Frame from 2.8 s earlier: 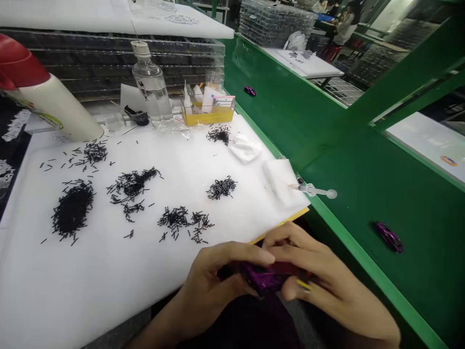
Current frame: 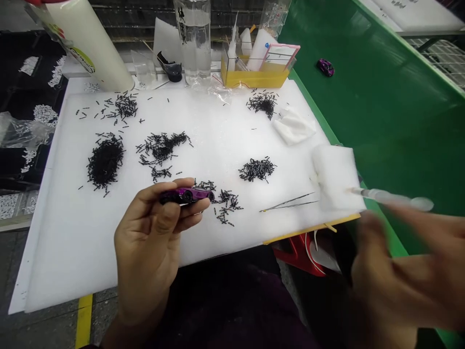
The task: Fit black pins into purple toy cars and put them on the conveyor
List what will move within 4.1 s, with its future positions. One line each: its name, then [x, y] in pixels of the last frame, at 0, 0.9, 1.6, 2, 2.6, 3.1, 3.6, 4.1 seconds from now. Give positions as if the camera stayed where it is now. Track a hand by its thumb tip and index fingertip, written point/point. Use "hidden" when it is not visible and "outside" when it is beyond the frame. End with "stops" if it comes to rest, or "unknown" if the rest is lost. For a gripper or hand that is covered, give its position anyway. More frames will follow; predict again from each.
purple toy car: [186, 196] [225, 208] [239, 212] [243, 215] [261, 217] [260, 218] [259, 217] [257, 211]
black tweezers with yellow end: [291, 203] [316, 249] [313, 286] [307, 287] [300, 289] [297, 289] [299, 281] [321, 203]
left hand: [178, 189]/[175, 187] [250, 226]/[230, 200] [264, 221]/[243, 209] [268, 223]/[246, 211] [270, 220]/[268, 209] [263, 216]/[268, 211] [265, 216]/[268, 211] [257, 206]/[262, 204]
right hand: [332, 211]/[313, 207] [287, 236]/[306, 243] [289, 264]/[301, 272] unknown

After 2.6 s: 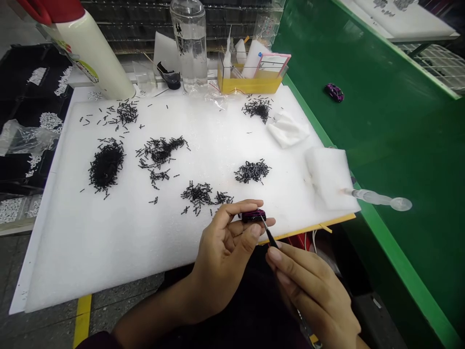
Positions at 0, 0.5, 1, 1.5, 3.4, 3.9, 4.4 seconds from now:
black tweezers with yellow end: [291, 286] [288, 286] [291, 279] [312, 203] [296, 281] [315, 281] [338, 281]
left hand: [261, 218]/[260, 209] [255, 215]/[259, 211] [256, 215]/[260, 210] [250, 206]/[255, 204] [263, 222]/[261, 211] [259, 216]/[265, 212] [262, 214]/[261, 214]
right hand: [280, 267]/[266, 281] [277, 265]/[268, 276] [275, 266]/[274, 275] [286, 191]/[309, 199] [300, 273]/[290, 299] unknown

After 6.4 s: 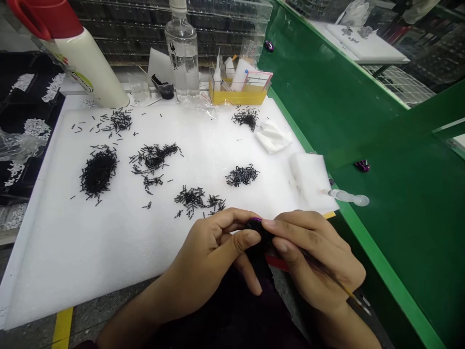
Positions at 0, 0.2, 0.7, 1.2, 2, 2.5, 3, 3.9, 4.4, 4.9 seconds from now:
purple toy car: [258, 229] [260, 230] [289, 252] [357, 259] [442, 268] [442, 268] [442, 268] [442, 268] hidden hidden
purple toy car: [362, 166] [362, 166] [362, 166] [362, 166] [252, 226] [252, 223] [254, 223] [253, 223] [251, 222] [190, 200]
black tweezers with yellow end: [327, 273] [332, 267] [309, 246] [394, 191] [272, 205] [277, 200] stops
clear glue syringe: [344, 196] [344, 196] [344, 196] [344, 196] [344, 196] [396, 213] [369, 230] [319, 260] [334, 235] [344, 217]
left hand: [267, 224]/[269, 223] [267, 223]/[272, 222] [290, 244]/[297, 232] [273, 236]/[278, 238] [260, 224]/[255, 218] [260, 224]/[255, 217] [263, 228]/[261, 216] [261, 230]/[262, 218] [261, 226]/[259, 215] [197, 198]/[201, 194]
right hand: [272, 236]/[270, 219] [271, 236]/[269, 219] [291, 275]/[273, 244] [385, 182]/[395, 188] [268, 212]/[261, 203] [404, 199]/[377, 210] unknown

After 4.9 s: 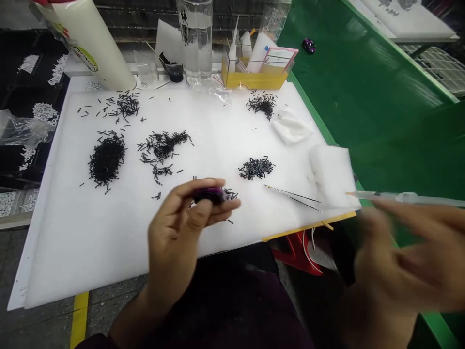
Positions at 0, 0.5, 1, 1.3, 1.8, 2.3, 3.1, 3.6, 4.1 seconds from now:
purple toy car: [209, 196] [201, 197] [220, 203] [231, 208] [210, 196] [206, 195] [210, 199] [213, 199] [237, 209]
black tweezers with yellow end: [294, 197] [287, 233] [293, 263] [298, 287] [320, 138] [280, 235] [301, 227] [282, 250] [293, 285]
clear glue syringe: [381, 220] [393, 201] stops
left hand: [215, 193]/[218, 188] [194, 193]/[197, 189] [234, 215]/[221, 196] [250, 222]/[233, 202] [213, 199]/[210, 192] [193, 194]/[191, 186] [196, 198]/[194, 190] [202, 200]/[200, 191] [243, 221]/[226, 203]

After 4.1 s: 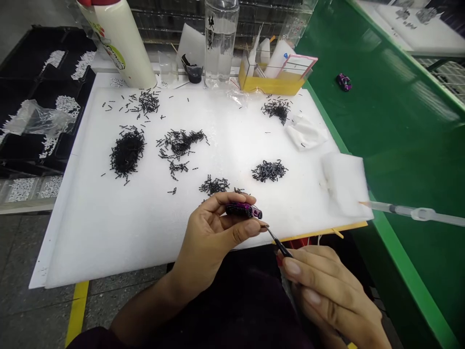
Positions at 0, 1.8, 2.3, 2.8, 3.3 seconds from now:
purple toy car: [243, 210] [266, 216] [264, 210] [263, 206] [268, 211]
black tweezers with yellow end: [309, 287] [298, 277] [335, 224] [313, 208] [355, 228]
left hand: [265, 219]/[249, 201] [270, 210]/[275, 208] [265, 205]/[273, 204] [266, 207]/[269, 196] [284, 222]/[277, 201]
right hand: [298, 280]/[288, 300] [284, 261]/[280, 277] [300, 211]/[325, 218] [288, 200]/[302, 202] [334, 214]/[349, 225]

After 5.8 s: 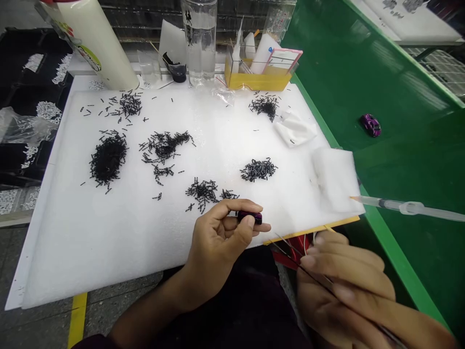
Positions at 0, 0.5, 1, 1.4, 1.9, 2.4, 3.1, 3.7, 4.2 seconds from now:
purple toy car: [371, 125] [371, 125] [371, 125] [371, 125] [371, 125] [371, 125] [371, 125] [435, 164] [311, 263]
black tweezers with yellow end: hidden [299, 275] [340, 296] [362, 260] [341, 246] [352, 309] [415, 197] [429, 173] [333, 250]
left hand: [259, 211]/[261, 211] [262, 218]/[267, 203] [269, 216]/[277, 213] [269, 217]/[278, 212] [269, 223]/[279, 214] [273, 225]/[281, 220] [283, 232]/[305, 257] [286, 240]/[304, 273] [309, 262]/[318, 258]

